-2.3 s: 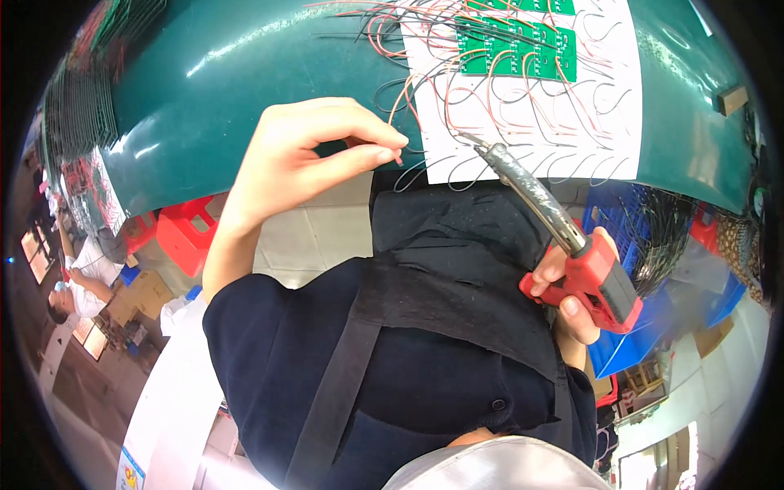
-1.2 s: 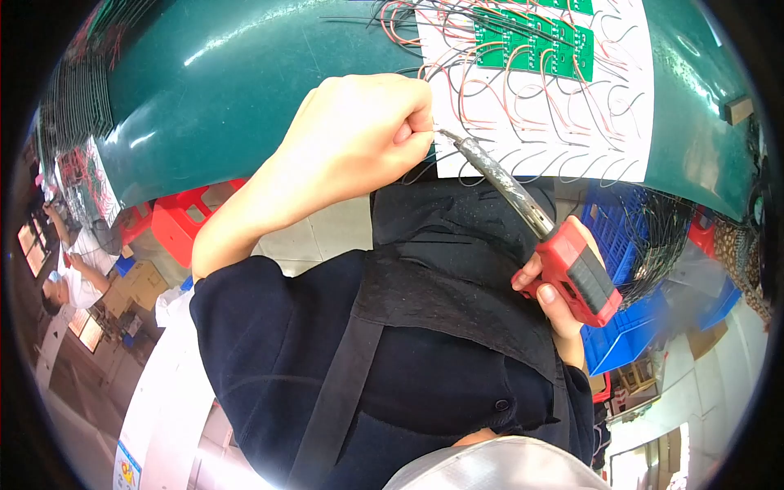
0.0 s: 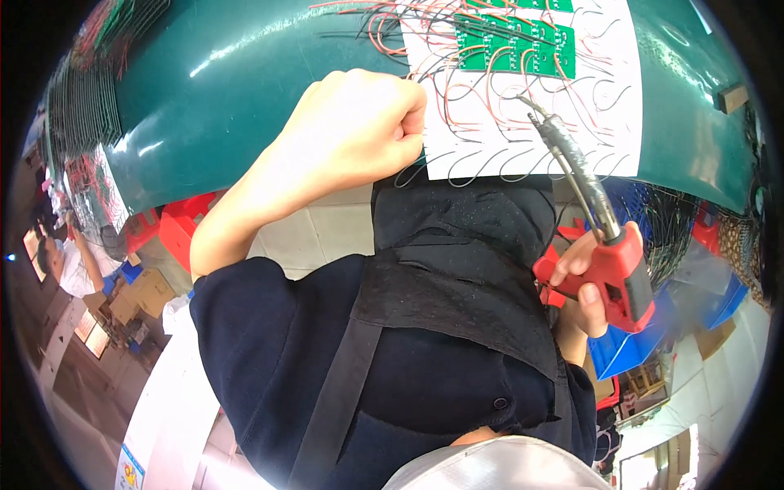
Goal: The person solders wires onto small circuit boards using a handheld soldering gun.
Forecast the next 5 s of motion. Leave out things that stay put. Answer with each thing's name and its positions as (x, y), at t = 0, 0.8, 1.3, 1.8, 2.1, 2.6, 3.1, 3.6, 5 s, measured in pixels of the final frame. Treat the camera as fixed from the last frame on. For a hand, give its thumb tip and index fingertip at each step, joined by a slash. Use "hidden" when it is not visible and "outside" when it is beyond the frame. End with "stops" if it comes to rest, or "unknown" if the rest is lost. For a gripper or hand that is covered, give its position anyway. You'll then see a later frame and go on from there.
red soldering gun: (612, 260) (738, 155) (731, 129) (695, 114) (671, 81) (693, 88) (688, 77) (695, 93) (699, 104)
white LED panel with wired green boards: (524, 78) (524, 78) (457, 41) (333, 93) (201, 155) (111, 176) (123, 154) (134, 136) (135, 132)
left hand: (404, 128)/(394, 124) (342, 231)/(347, 220) (450, 162)/(468, 150) (339, 240)/(298, 196) (250, 200)/(243, 190) (132, 201)/(127, 196) (139, 195)/(146, 195) (151, 160)/(162, 168) unknown
right hand: (584, 290)/(612, 211) (724, 172)/(724, 129) (722, 143)/(718, 111) (693, 119)/(688, 95) (669, 88)/(665, 69) (695, 102)/(699, 88) (691, 91)/(697, 86) (700, 99)/(701, 91) (690, 113)/(686, 95)

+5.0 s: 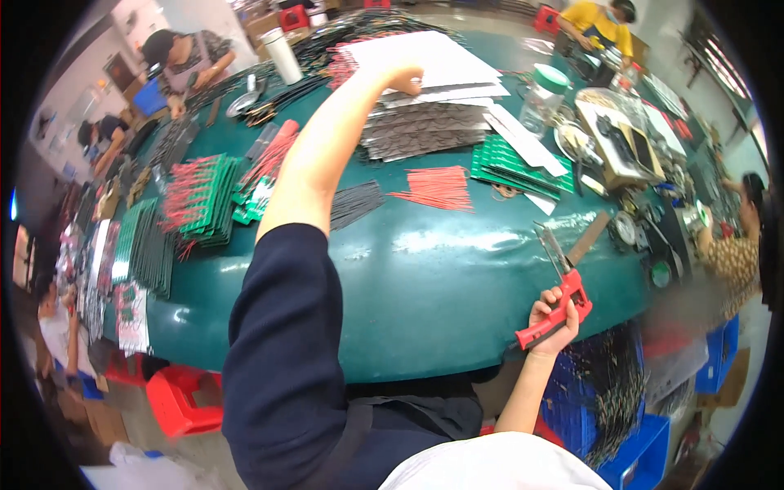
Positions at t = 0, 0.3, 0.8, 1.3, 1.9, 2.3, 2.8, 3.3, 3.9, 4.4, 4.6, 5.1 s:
red soldering gun: (572, 289) (575, 289) (612, 290) (636, 271) (618, 286) stops
white LED panel with red and black wires: (423, 59) (424, 56) (321, 33) (362, 223) (384, 260) (404, 252) (387, 283) (388, 282) (394, 290) (384, 295) (390, 284) (386, 290)
left hand: (415, 93)/(413, 80) (400, 62)/(408, 51) (227, 93)/(254, 53) (264, 239)/(271, 237) (305, 267)/(316, 268) (256, 270)/(254, 256) (268, 309)/(287, 290) (286, 319)/(297, 290) (303, 315)/(314, 291) (300, 320)/(316, 298) (301, 319)/(303, 289) (293, 321)/(304, 291)
right hand: (571, 303)/(565, 287) (575, 304)/(566, 288) (598, 301)/(629, 275) (634, 272)/(629, 262) (503, 349)/(472, 298) (478, 305)/(471, 289) (472, 300)/(458, 290) (458, 317)/(449, 306) (466, 316)/(445, 304) (458, 321)/(430, 300) (450, 315)/(447, 304) (454, 322)/(435, 310)

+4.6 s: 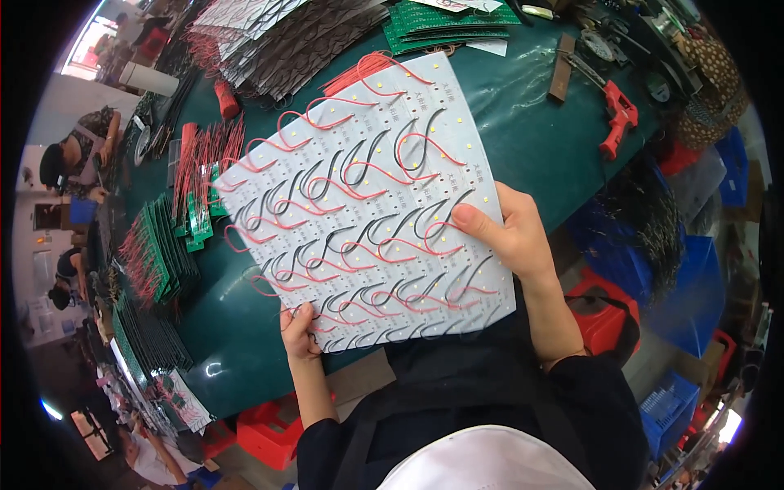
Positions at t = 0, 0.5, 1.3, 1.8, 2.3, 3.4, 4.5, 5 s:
white LED panel with red and black wires: (370, 214) (370, 222) (366, 222) (382, 218) (370, 281) (395, 278) (359, 273) (376, 272)
narrow white LED strip: hidden hidden hidden hidden hidden (437, 214) (514, 49) outside
left hand: (307, 306)/(291, 273) (300, 314)/(292, 275) (312, 313)/(299, 273) (309, 300)/(318, 286) (336, 192)/(334, 156) (316, 198)/(322, 162) (326, 184)/(325, 170) (361, 154)/(358, 123)
right hand: (458, 214)/(446, 201) (468, 219)/(436, 216) (479, 221)/(437, 207) (453, 195)/(458, 189) (434, 247)/(430, 234) (500, 261)/(461, 257) (527, 76)/(530, 91) outside

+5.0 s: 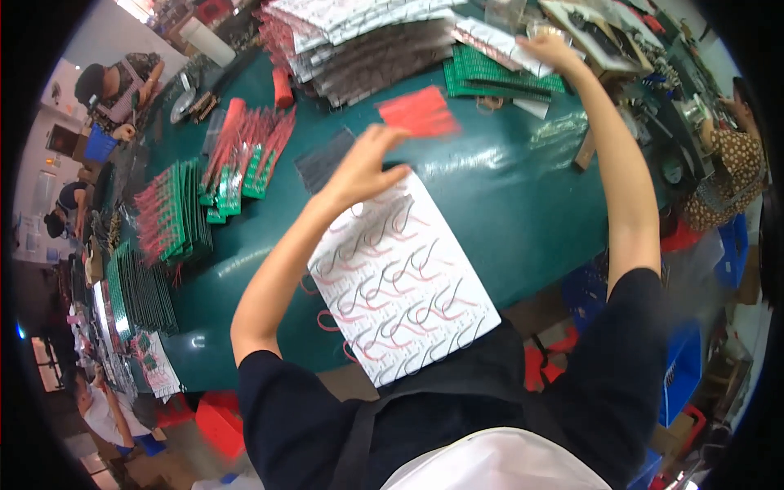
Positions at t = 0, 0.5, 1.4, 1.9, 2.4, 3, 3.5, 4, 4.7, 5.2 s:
red soldering gun: (634, 179) (633, 177) (712, 264) (721, 288) (709, 267) (614, 211) (548, 269) (583, 261) (565, 258) (581, 253)
white LED panel with red and black wires: (398, 279) (410, 266) (443, 264) stops
narrow white LED strip: (500, 44) (479, 71) (479, 71) (479, 71) (479, 71) hidden hidden hidden hidden hidden
green circuit board strip with wires: hidden (236, 186) (235, 180) (215, 243) (341, 257) (422, 193) (419, 218) (447, 194) (442, 191) (426, 190)
left hand: (407, 172)/(411, 144) (428, 317)/(447, 279) (244, 193)/(226, 183) (215, 270)/(203, 256) (345, 278)/(359, 247) (427, 210)/(424, 176) (420, 241)/(415, 209) (432, 206)/(432, 195) (413, 211)/(418, 197) (392, 197)/(410, 183)
right hand: (513, 40)/(529, 55) (628, 180)/(643, 187) (695, 267)/(704, 245) (709, 296)/(719, 262) (700, 292)/(710, 234) (625, 235)/(614, 234) (561, 284)/(531, 249) (591, 285)/(567, 238) (567, 274)/(537, 263) (566, 261)/(552, 244)

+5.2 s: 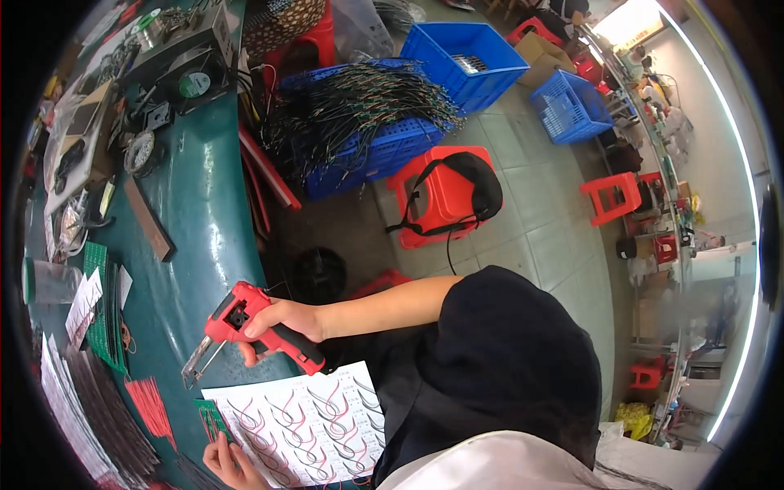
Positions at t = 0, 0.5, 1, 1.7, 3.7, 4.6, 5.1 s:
red soldering gun: (240, 314) (244, 317) (190, 311) hidden (260, 351) (247, 341) (251, 339)
green circuit board strip with wires: (214, 421) (220, 423) (217, 411) (215, 418) (210, 418) (213, 414) (210, 405)
left hand: (227, 448)/(211, 435) (242, 444)/(216, 438) (236, 425)/(218, 423) (216, 425)/(206, 419) (234, 418)/(233, 422) (213, 430)/(210, 428) (210, 417)/(207, 418)
right hand: (252, 331)/(236, 341) (259, 325)/(245, 344) (246, 270)/(223, 277) unknown

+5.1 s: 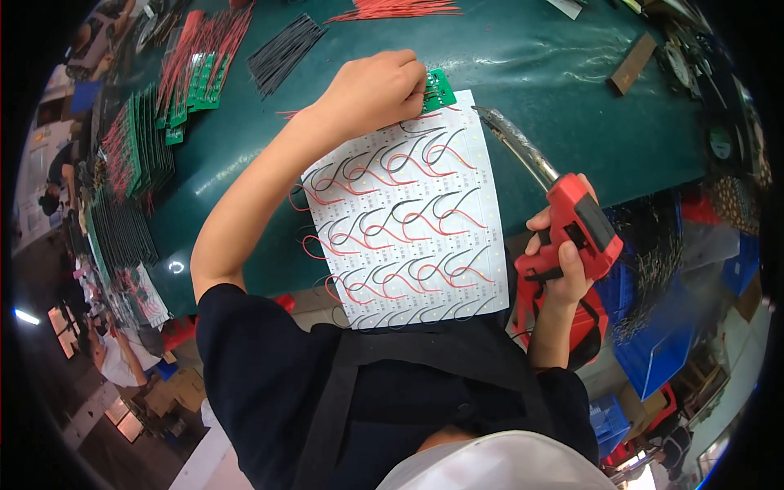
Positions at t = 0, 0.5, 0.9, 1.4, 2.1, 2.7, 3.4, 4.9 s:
red soldering gun: (579, 220) (576, 225) (574, 215) (555, 205) (547, 199) (586, 219) (582, 206) (580, 241)
left hand: (416, 91)/(412, 85) (416, 82)/(413, 74) (394, 103)/(411, 93) (423, 124)/(416, 118) (421, 120)/(411, 115) (423, 123)/(412, 119) (427, 121)/(414, 117) (396, 95)/(392, 89)
right hand: (567, 245)/(577, 175) (563, 249)/(575, 180) (563, 238)/(569, 173) (542, 225)/(548, 168) (532, 217)/(540, 167) (577, 237)/(577, 174) (568, 220)/(570, 163) (575, 266)/(561, 196)

